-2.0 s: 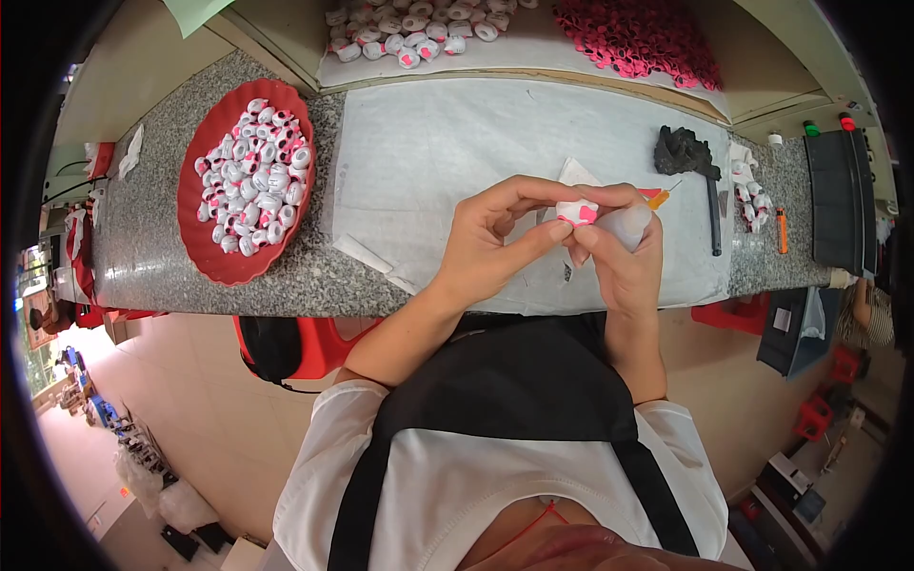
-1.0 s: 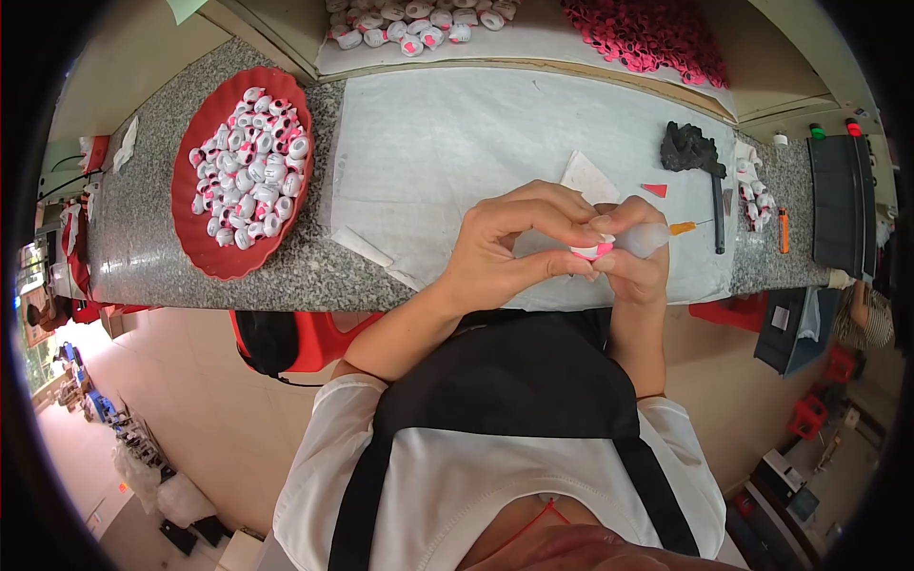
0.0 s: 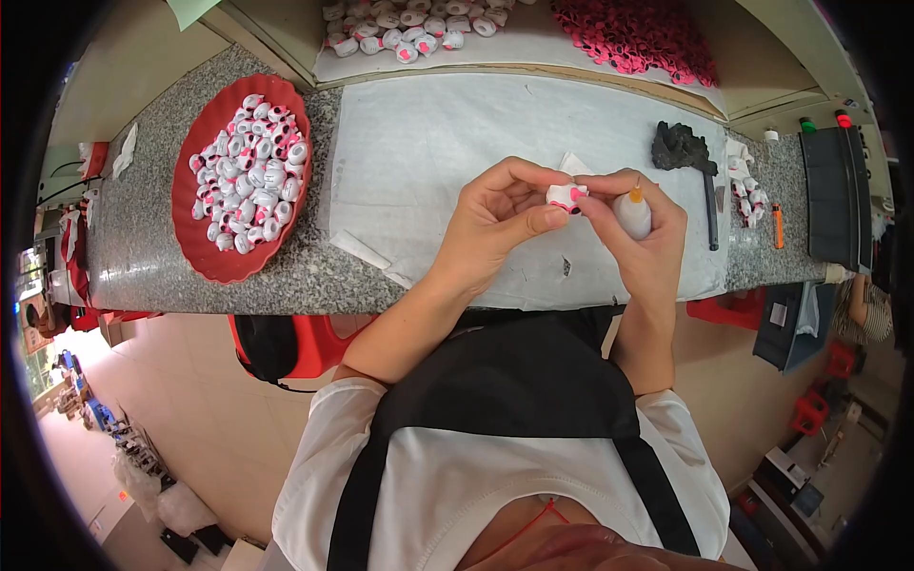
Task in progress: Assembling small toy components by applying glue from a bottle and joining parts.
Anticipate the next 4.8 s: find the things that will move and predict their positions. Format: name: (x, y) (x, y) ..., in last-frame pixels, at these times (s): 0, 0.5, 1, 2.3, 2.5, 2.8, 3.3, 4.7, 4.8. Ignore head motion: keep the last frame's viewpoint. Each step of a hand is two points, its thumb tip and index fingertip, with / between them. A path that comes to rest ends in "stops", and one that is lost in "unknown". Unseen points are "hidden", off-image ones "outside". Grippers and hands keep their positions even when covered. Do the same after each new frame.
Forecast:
white toy cat head with pink bow: (567, 197) (567, 195) (573, 207) (454, 132) stops
white toy cat head with pink bow: hidden hidden hidden outside (535, 78) (541, 156) (547, 176) (538, 171) (539, 172)
glue bottle with orange needle tip: (633, 214) (622, 210) (620, 214) (624, 211) (641, 205) (659, 211) (675, 213) (651, 213) (649, 213)
left hand: (567, 214)/(561, 178) (562, 216)/(563, 183) (565, 223)/(569, 194) (547, 6)/outside (542, 88)/(542, 58) (531, 171)/(535, 130) (538, 191)/(543, 155) (528, 180)/(530, 148) (528, 181)/(531, 148)
right hand: (595, 199)/(589, 179) (579, 215)/(579, 180) (577, 223)/(581, 198) (597, 206)/(614, 172) (621, 215)/(642, 179) (649, 228)/(659, 182) (672, 233)/(677, 177) unknown

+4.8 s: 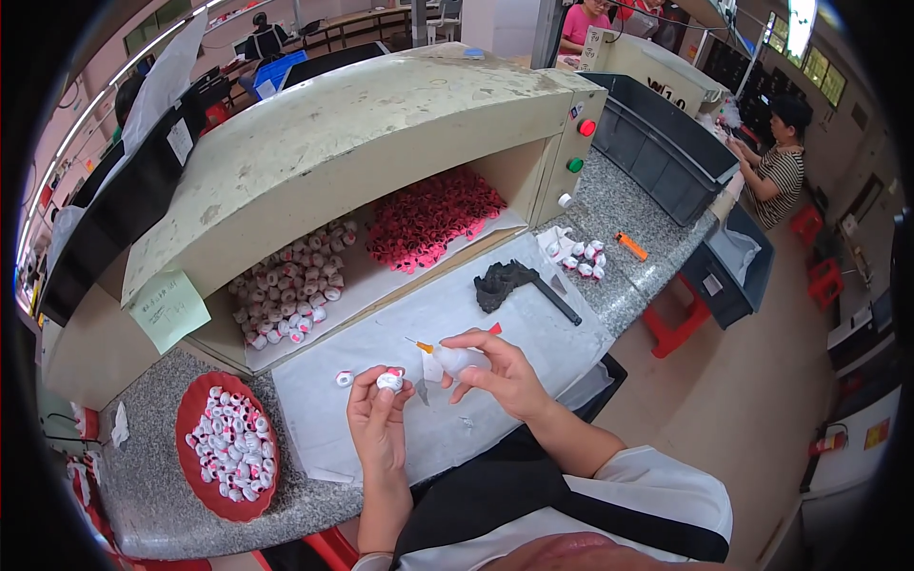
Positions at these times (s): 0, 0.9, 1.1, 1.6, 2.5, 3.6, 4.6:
white toy cat head with pink bow: (390, 380) (409, 373) (398, 380) hidden hidden hidden hidden
glue bottle with orange needle tip: (460, 360) (510, 343) (480, 330) (459, 333) hidden (463, 333) (451, 332)
left hand: (384, 389)/(379, 368) (414, 391)/(400, 367) (409, 394)/(385, 361) outside outside outside (548, 421)/(552, 408)
right hand: (463, 377)/(445, 345) (502, 359)/(511, 325) (486, 336)/(488, 316) (466, 334)/(464, 323) unknown

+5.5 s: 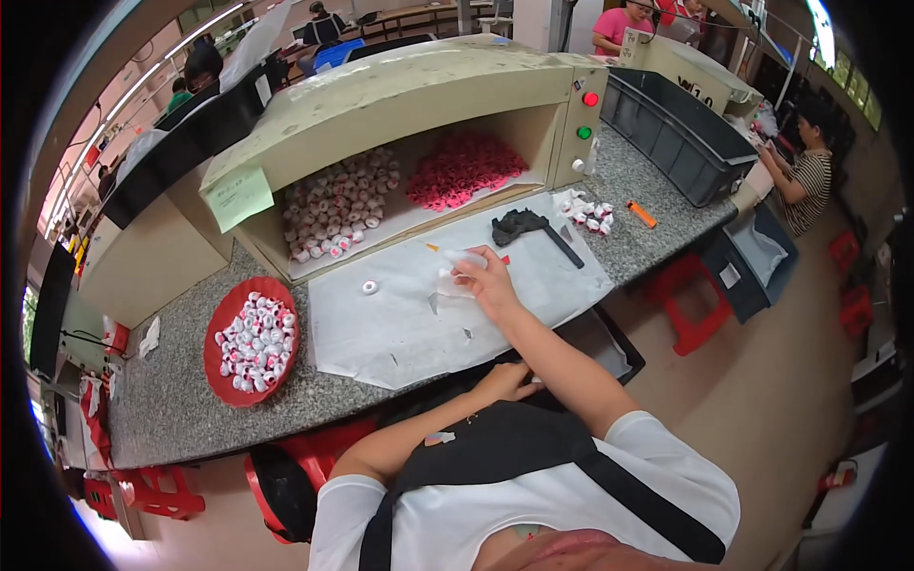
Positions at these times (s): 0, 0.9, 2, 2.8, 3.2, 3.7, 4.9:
white toy cat head with pink bow: hidden (422, 290) (393, 289) (417, 262) (418, 260) hidden hidden
glue bottle with orange needle tip: (464, 260) (468, 264) (475, 242) (507, 216) (478, 245) (474, 257) (472, 259)
left hand: (537, 388)/(539, 370) (427, 302)/(415, 275) (396, 296)/(382, 280) (421, 273)/(408, 256) (422, 272)/(408, 254) unknown
right hand: (462, 264)/(467, 253) (473, 267)/(470, 259) (479, 247)/(481, 236) (511, 218)/(512, 199) (472, 255)/(488, 229) (465, 271)/(485, 242) (462, 275)/(479, 244)

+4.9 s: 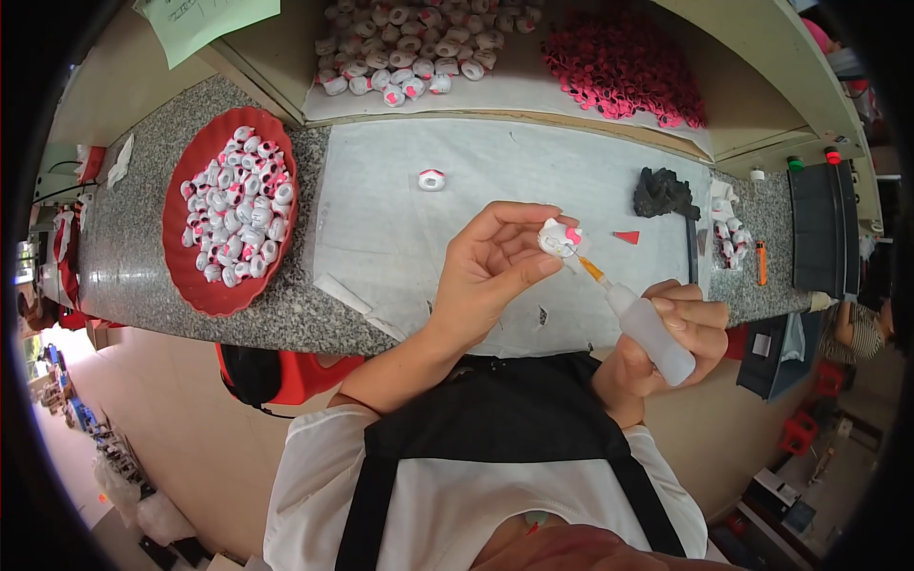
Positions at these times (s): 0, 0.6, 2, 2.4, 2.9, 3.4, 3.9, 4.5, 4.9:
white toy cat head with pink bow: hidden (565, 245) (530, 223) (512, 230) (527, 223) (540, 234) (541, 246) (546, 257) (554, 272)
glue bottle with orange needle tip: (651, 334) (643, 336) (574, 63) (560, 57) (647, 195) (637, 276) (617, 277) (599, 283) (609, 286)
tiny pink toy sunglasses: hidden hidden hidden hidden (601, 179) (577, 268) (545, 261) (546, 272) hidden
right hand: (622, 346)/(674, 317) (610, 344)/(662, 320) (569, 74)/(580, 63) (557, 69)/(566, 60) (600, 196)/(599, 170) (590, 271)/(603, 261) (562, 269)/(574, 262) (544, 288)/(560, 230) (553, 286)/(562, 252)

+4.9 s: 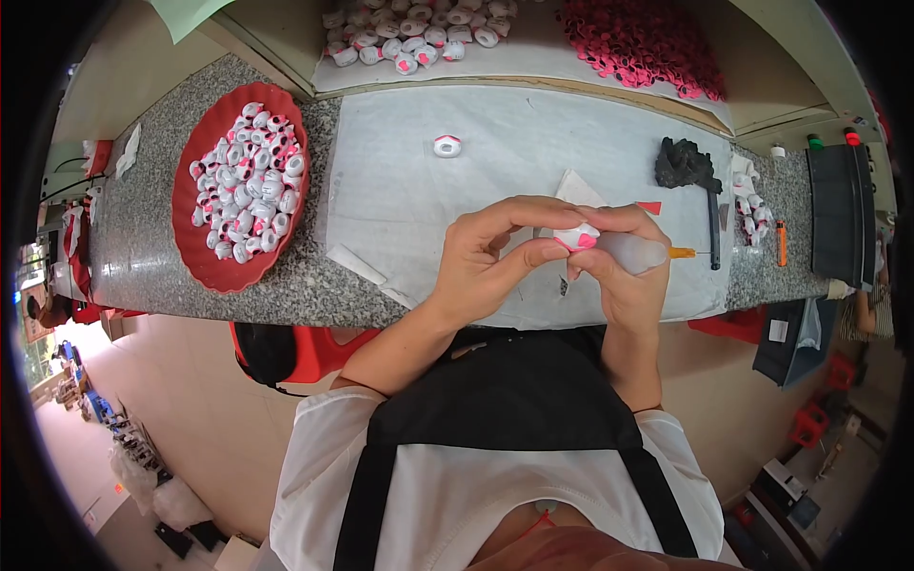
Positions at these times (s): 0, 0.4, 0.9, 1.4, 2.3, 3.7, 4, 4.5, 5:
white toy cat head with pink bow: (577, 237) (578, 225) (578, 226) (570, 223) (523, 196) (562, 221) (563, 216) (538, 211) (530, 211)
glue bottle with orange needle tip: (634, 253) (633, 250) (634, 247) (629, 241) (601, 256) (624, 252) (625, 247) (623, 219) (635, 244)
small white folded tissue: (576, 190) (576, 190) (576, 190) (576, 190) (544, 186) (622, 194) (622, 194) (607, 191) (573, 209)
left hand: (558, 252)/(569, 217) (562, 245)/(571, 206) (560, 244)/(570, 207) (553, 231)/(559, 202) (526, 214)/(517, 179) (546, 235)/(553, 204) (552, 236)/(556, 202) (546, 231)/(550, 190) (540, 231)/(538, 193)
right hand: (576, 252)/(585, 216) (578, 247)/(584, 205) (582, 244)/(586, 206) (582, 246)/(580, 204) (558, 215)/(568, 198) (570, 244)/(571, 202) (573, 239)/(573, 198) (612, 213)/(618, 192) (592, 219)/(598, 212)

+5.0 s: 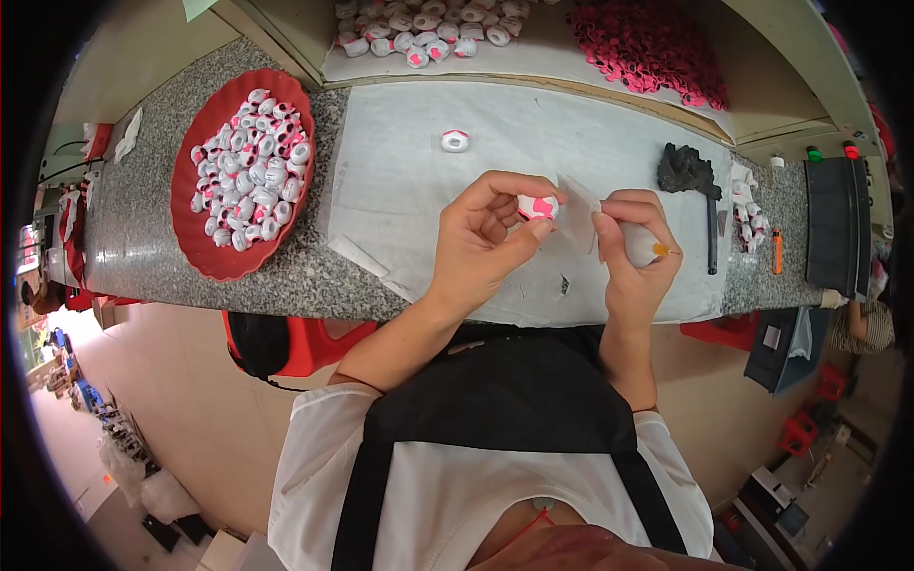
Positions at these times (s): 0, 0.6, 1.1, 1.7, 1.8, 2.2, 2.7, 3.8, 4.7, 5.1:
white toy cat head with pink bow: (538, 207) (535, 208) (564, 210) (555, 206) (516, 166) (471, 161) (420, 157) stops
white toy cat head with pink bow: hidden hidden hidden hidden hidden hidden (508, 34) (544, 200) hidden hidden
glue bottle with orange needle tip: (638, 244) (605, 256) (629, 244) (613, 234) (609, 229) (611, 226) (604, 212) (637, 301) stops
small white folded tissue: (580, 207) (560, 200) (593, 207) hidden hidden hidden hidden (597, 220) stops
left hand: (547, 227)/(547, 191) (542, 222)/(545, 187) (563, 227)/(559, 186) (540, 216)/(551, 188) (505, 176)/(521, 153) (458, 120)/(470, 100) (493, 48)/(505, 26) (540, 225)/(539, 170) unknown
right hand: (596, 218)/(603, 212) (576, 225)/(582, 215) (587, 237)/(597, 192) (572, 225)/(579, 195) (570, 219)/(577, 186) (572, 218)/(585, 180) (597, 228)/(613, 187) (594, 322)/(666, 294) (595, 317)/(667, 294) (602, 318)/(664, 292)

